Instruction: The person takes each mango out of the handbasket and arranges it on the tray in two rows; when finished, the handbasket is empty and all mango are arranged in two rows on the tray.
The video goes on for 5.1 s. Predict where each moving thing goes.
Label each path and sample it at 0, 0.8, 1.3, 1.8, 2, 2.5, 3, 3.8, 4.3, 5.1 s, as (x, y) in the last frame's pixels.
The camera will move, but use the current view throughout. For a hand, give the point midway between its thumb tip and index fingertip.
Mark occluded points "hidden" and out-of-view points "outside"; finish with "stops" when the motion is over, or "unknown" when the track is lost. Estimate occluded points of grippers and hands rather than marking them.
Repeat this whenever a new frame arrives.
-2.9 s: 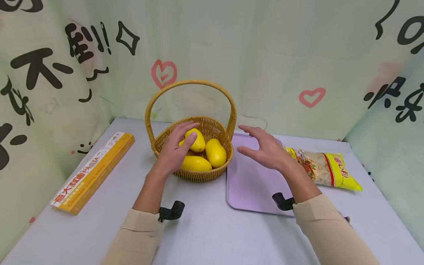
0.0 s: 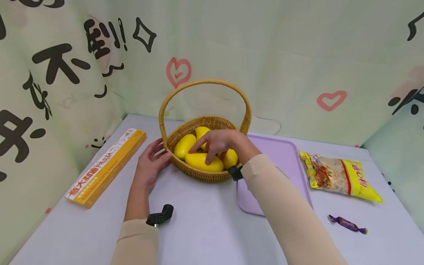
yellow mango: (204, 163) (215, 149) (232, 143) (243, 145) (247, 148) (266, 154) (265, 149) (255, 148) (256, 147) (259, 148)
right hand: (205, 158) (215, 142) (232, 136) (243, 137) (248, 140) (266, 145) (266, 141) (260, 140) (261, 139) (265, 131)

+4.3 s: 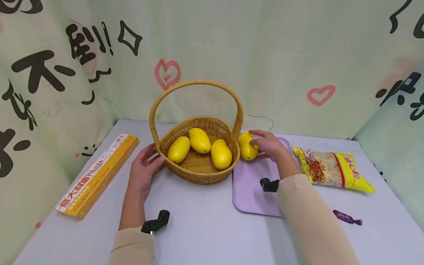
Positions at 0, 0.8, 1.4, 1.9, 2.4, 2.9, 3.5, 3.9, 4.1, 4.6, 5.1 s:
yellow mango: (221, 155) (221, 155) (221, 155) (221, 155) (221, 155) (217, 156) (217, 154) (217, 147) (217, 143) (220, 139) (229, 138)
right hand: (254, 137) (258, 129) (247, 132) (227, 136) (214, 140) (216, 147) (217, 147) (216, 140) (215, 137) (219, 134) (229, 133)

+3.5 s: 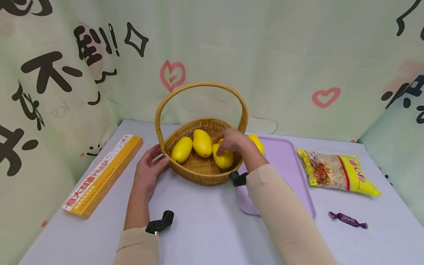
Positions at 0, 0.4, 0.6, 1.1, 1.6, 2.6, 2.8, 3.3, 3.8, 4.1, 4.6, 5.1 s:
yellow mango: (223, 155) (222, 148) (221, 145) (225, 141) (234, 139) (260, 139) (265, 137) (281, 134) (284, 141) (284, 149) (283, 152) (280, 150)
right hand: (221, 148) (221, 141) (219, 139) (224, 135) (233, 135) (258, 133) (265, 130) (282, 127) (285, 135) (284, 142) (282, 146) (280, 144)

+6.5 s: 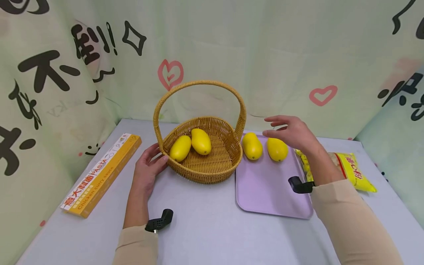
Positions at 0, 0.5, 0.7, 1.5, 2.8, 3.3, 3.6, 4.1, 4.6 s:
yellow mango: (201, 142) (201, 142) (201, 142) (201, 142) (201, 142) (203, 141) (207, 139) (210, 132) (217, 133)
right hand: (268, 127) (255, 129) (249, 129) (221, 129) (203, 135) (205, 136) (208, 133) (211, 126) (219, 127)

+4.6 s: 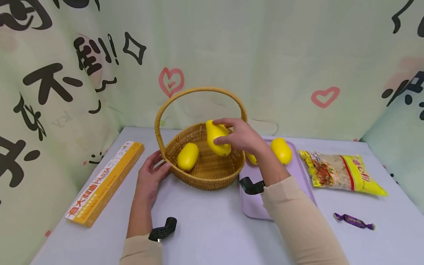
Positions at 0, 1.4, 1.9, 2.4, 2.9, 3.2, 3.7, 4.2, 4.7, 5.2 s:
yellow mango: (218, 138) (246, 150) (258, 163) (264, 179) (261, 187) (258, 187) stops
right hand: (220, 132) (244, 144) (256, 156) (260, 172) (257, 180) (255, 180) (256, 171) (250, 154) (229, 140) (210, 134)

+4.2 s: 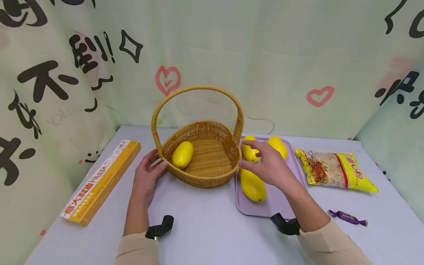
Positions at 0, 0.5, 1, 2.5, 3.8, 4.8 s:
yellow mango: (183, 155) (183, 155) (183, 155) (189, 155) (198, 141) (222, 145)
right hand: (246, 152) (225, 138) (206, 133) (189, 150) (200, 137) (227, 142)

